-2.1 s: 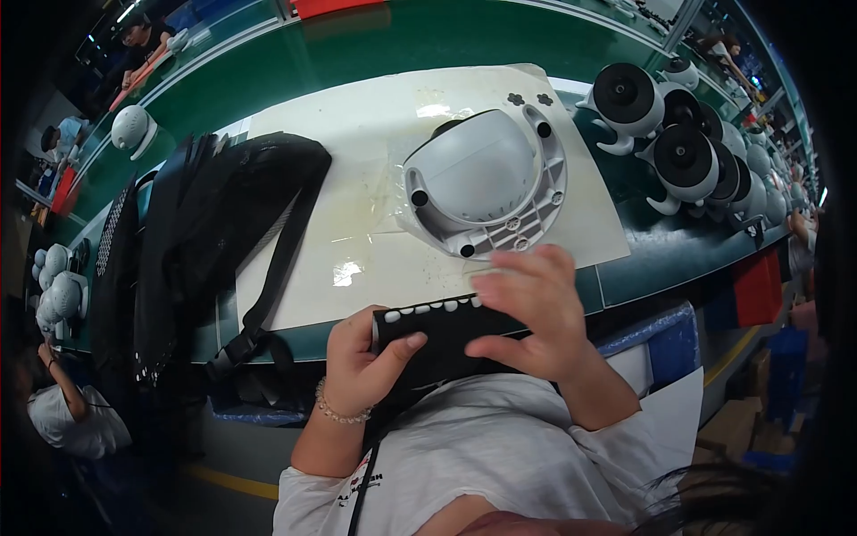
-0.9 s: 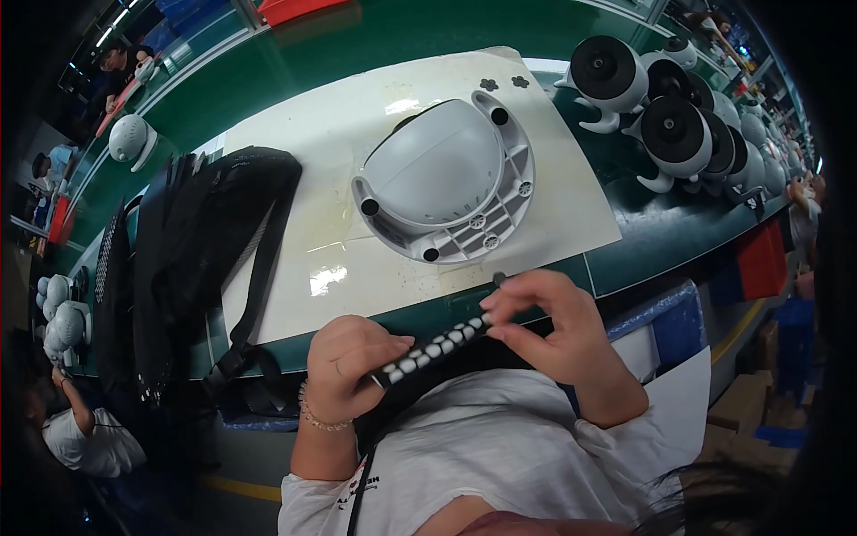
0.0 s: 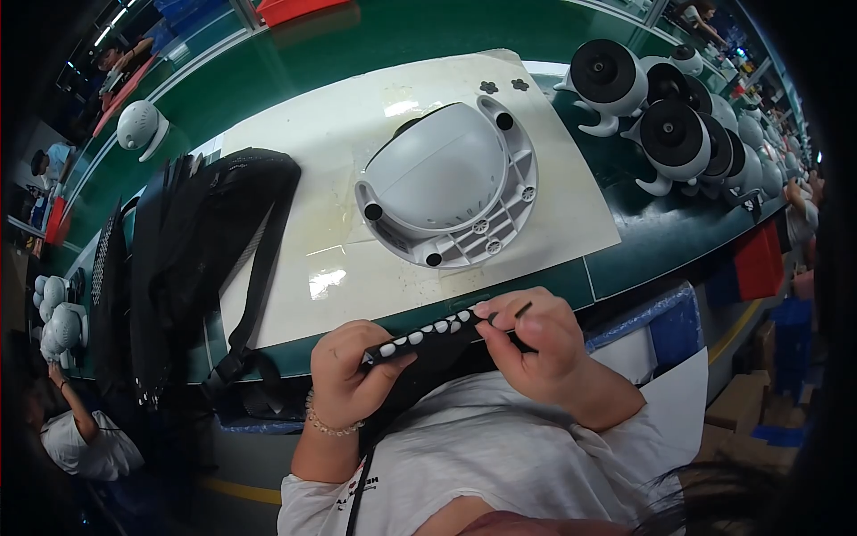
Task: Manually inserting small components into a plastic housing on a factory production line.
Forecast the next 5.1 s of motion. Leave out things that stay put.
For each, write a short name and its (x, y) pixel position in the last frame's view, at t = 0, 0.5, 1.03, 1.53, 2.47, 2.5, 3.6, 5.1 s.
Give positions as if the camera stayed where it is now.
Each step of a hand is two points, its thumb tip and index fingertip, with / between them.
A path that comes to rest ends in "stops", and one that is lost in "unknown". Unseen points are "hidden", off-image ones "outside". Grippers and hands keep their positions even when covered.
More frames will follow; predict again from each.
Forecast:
black adhesive pad sheet: (431, 348) (454, 328) (471, 321) (480, 320) (479, 317) stops
small black round pad: hidden (489, 226) (495, 193) (498, 208) stops
small black round pad: hidden (516, 202) (518, 182) (519, 162) (561, 183) (559, 184) (533, 173) (532, 180)
small black round pad: (524, 310) (573, 158) (547, 193) hidden hidden hidden (546, 206) hidden
left hand: (411, 357)/(394, 351) (434, 328)/(414, 306) (461, 318)/(444, 297) (460, 315)/(444, 292) (462, 311)/(436, 292) stops
right hand: (482, 332)/(499, 320) (505, 238)/(566, 159) (512, 238)/(502, 202) (515, 215)/(552, 135) (550, 200)/(613, 132) (552, 198)/(607, 131) (543, 223)/(555, 202) (508, 228)/(513, 162)

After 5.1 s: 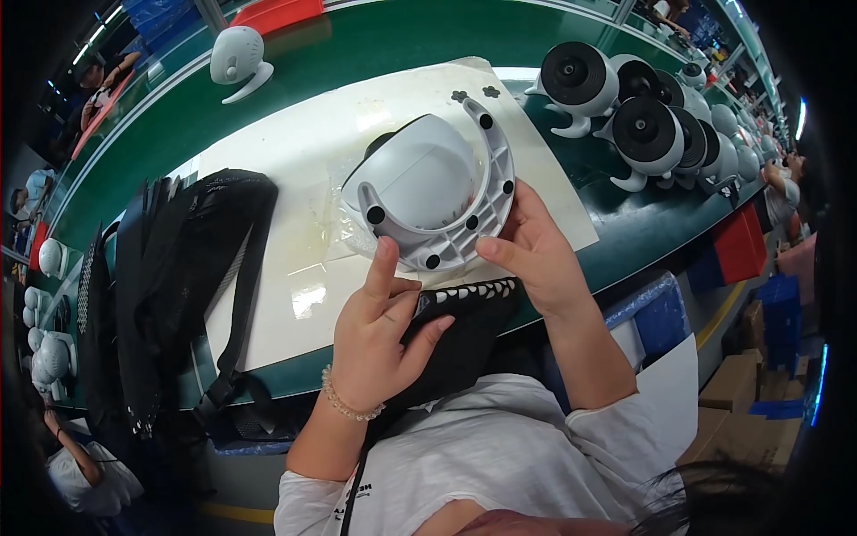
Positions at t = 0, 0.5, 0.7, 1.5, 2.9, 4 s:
black adhesive pad sheet: (458, 326) (462, 322) (425, 331) (303, 338) (415, 293) (428, 317)
white plastic housing with curved base: (428, 188) (422, 175) (419, 135) outside stops
white plastic housing with curved base: (238, 60) (238, 60) (238, 60) (303, 35) (431, 161) (431, 161)
left hand: (441, 319)/(414, 306) (439, 321)/(412, 305) (393, 344)/(369, 323) (286, 348)/(272, 322) (414, 311)/(383, 269) (407, 322)/(403, 310)
right hand: (486, 236)/(488, 170) (488, 179)/(468, 168) (463, 87)/(451, 89) (286, 92)/(294, 79) (476, 263)/(466, 218) (485, 287)/(498, 266)

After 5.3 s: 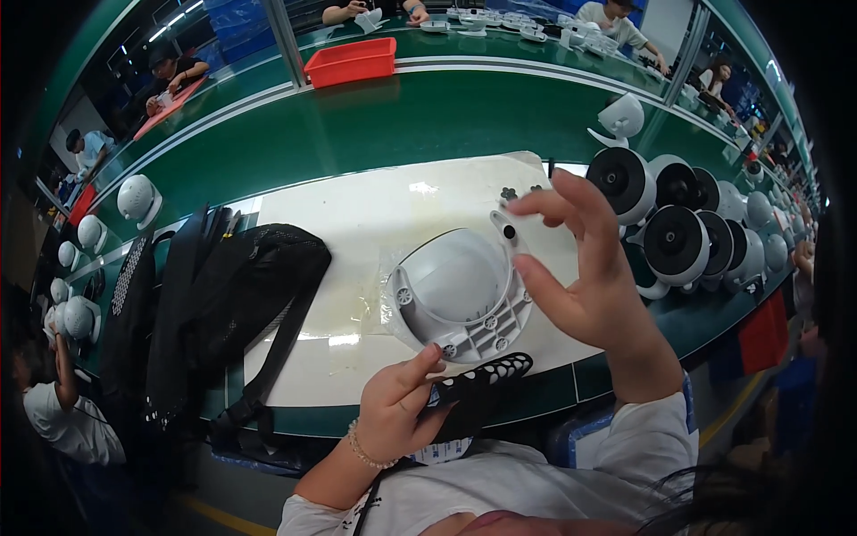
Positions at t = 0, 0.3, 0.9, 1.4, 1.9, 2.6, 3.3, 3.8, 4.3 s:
black adhesive pad sheet: (479, 393) (477, 392) (468, 398) (468, 398) (467, 397) (465, 397) (454, 408) stops
white plastic housing with curved base: (459, 288) (422, 295) (410, 300) (446, 293) (441, 285) (440, 288) (452, 295) stops
small black round pad: (550, 167) (402, 213) (420, 225) (488, 305) (455, 347) stops
right hand: (524, 262)/(534, 181) (434, 293)/(408, 215) (437, 297)/(423, 227) (481, 339)/(477, 303) (468, 348)/(470, 340) (472, 370)/(462, 340) (473, 393)/(466, 375) (470, 408)/(467, 399) (478, 398)/(496, 384)

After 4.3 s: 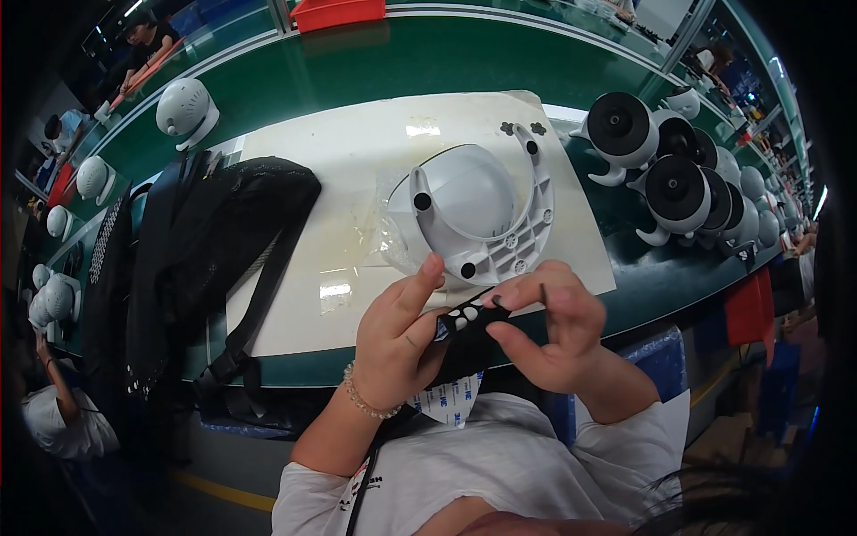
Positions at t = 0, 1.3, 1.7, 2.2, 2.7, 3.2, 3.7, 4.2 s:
black adhesive pad sheet: (469, 338) (473, 324) (477, 324) (474, 324) (472, 330) (473, 327) (479, 327) (352, 327)
white plastic housing with curved base: (469, 205) (469, 208) (472, 207) (471, 206) (474, 206) (473, 204) (475, 206) (470, 52)
left hand: (440, 330)/(442, 311) (439, 314)/(440, 305) (441, 315)/(438, 305) (446, 317)/(435, 304) (448, 317)/(433, 310) (449, 314)/(431, 316) (449, 318)/(434, 312) (334, 330)/(313, 293)
right hand: (494, 329)/(522, 304) (558, 241)/(605, 177) (552, 228)/(576, 179) (544, 269)/(554, 246) (522, 276)/(524, 268) (529, 294)/(522, 272) (525, 243)/(565, 172) (462, 60)/(471, 56)

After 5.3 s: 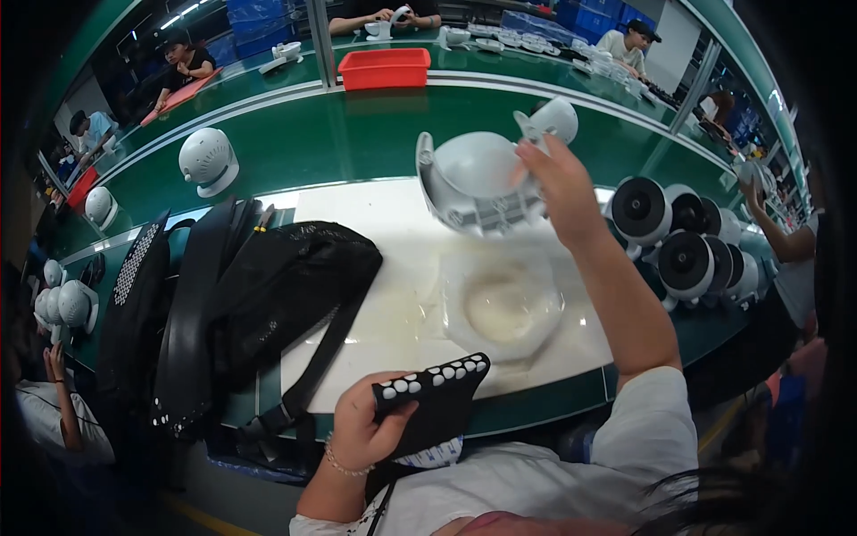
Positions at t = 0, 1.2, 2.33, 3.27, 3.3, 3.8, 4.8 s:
black adhesive pad sheet: (434, 405) (498, 427) (495, 415) (500, 390) (500, 390) (518, 396) (521, 396)
white plastic housing with curved base: (482, 177) (514, 288) (514, 288) (514, 288) (514, 288) (521, 296) (511, 303)
small black round pad: hidden hidden hidden (558, 339) (567, 328) (568, 246) hidden
small black round pad: hidden hidden hidden (588, 326) (588, 317) (576, 204) (519, 274)
small black round pad: hidden hidden (534, 393) (636, 309) (651, 298) (594, 168) (524, 202)
left hand: (408, 403)/(408, 380) (469, 417)/(486, 403) (489, 410)/(481, 397) (480, 400)/(471, 395) (483, 399)/(472, 394) (493, 403)/(480, 390) (498, 403)/(488, 391)
right hand: (519, 147)/(508, 157) (533, 416)/(529, 401) (516, 396)/(540, 397) (563, 343)/(627, 305) (572, 328)/(632, 285) (581, 244)/(594, 167) (535, 285)/(530, 199)

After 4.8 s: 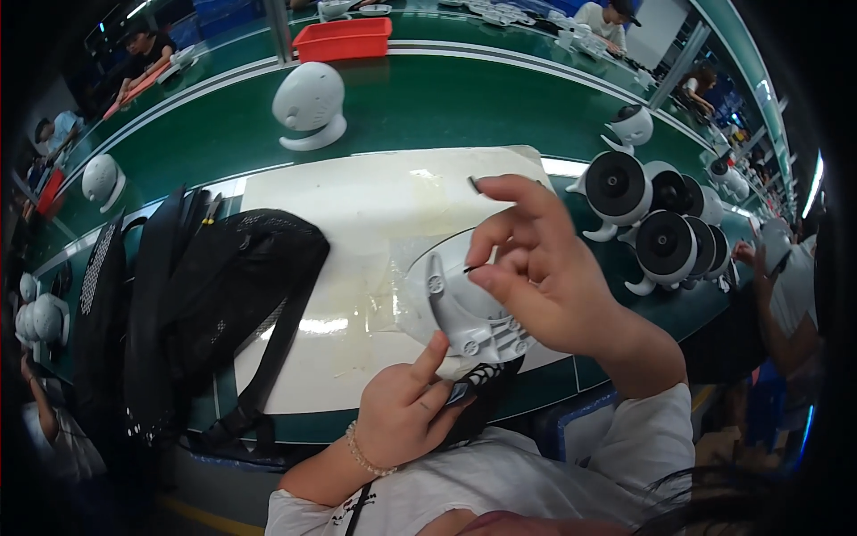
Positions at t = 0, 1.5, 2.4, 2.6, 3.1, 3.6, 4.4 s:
black adhesive pad sheet: (482, 393) (465, 398) (479, 405) (457, 396) (459, 409) (465, 407) (475, 394)
white plastic housing with curved base: (466, 295) (468, 290) (484, 297) stops
small black round pad: (470, 269) (433, 284) stops
small black round pad: (474, 185) (464, 347) stops
left hand: (458, 400)/(445, 389) (459, 392)/(436, 389) (451, 414)/(429, 408) (441, 409)/(424, 379) (441, 415)/(425, 395) (445, 415)/(430, 405) (455, 395)/(422, 394)
right hand: (490, 280)/(482, 179) (482, 361)/(479, 343) (474, 416)/(483, 415) (512, 413)/(545, 396) (487, 432)/(508, 436) (502, 402)/(541, 421) (523, 327)/(555, 297)

